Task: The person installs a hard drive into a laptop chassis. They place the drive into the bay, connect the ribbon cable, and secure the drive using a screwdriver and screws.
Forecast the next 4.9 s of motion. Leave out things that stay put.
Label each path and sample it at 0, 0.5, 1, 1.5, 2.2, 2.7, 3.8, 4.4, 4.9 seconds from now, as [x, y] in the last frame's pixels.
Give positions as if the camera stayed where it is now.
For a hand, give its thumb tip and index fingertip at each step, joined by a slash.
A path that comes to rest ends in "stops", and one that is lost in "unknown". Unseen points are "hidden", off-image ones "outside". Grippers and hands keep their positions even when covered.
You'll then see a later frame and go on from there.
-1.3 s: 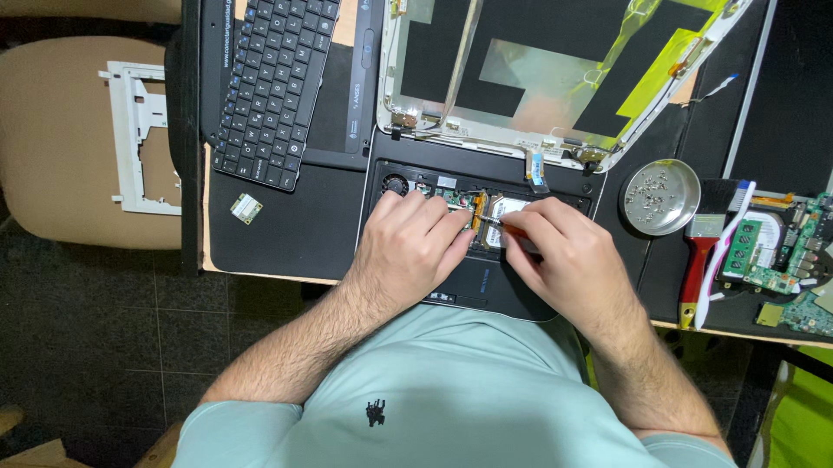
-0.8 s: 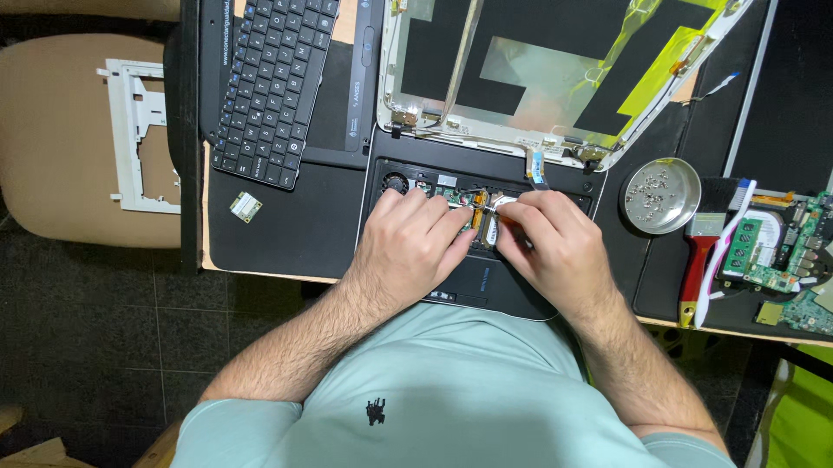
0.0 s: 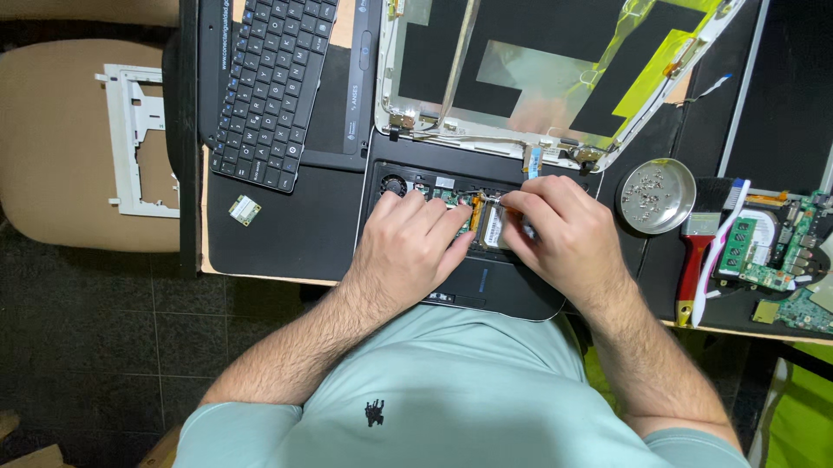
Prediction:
right hand: [511, 202]/[505, 202] [505, 203]/[506, 200] [506, 203]/[505, 202] [508, 207]/[507, 199] [499, 221]/[496, 211] [501, 223]/[485, 204] [502, 226]/[484, 209] [501, 226]/[496, 219] [504, 228]/[490, 213]

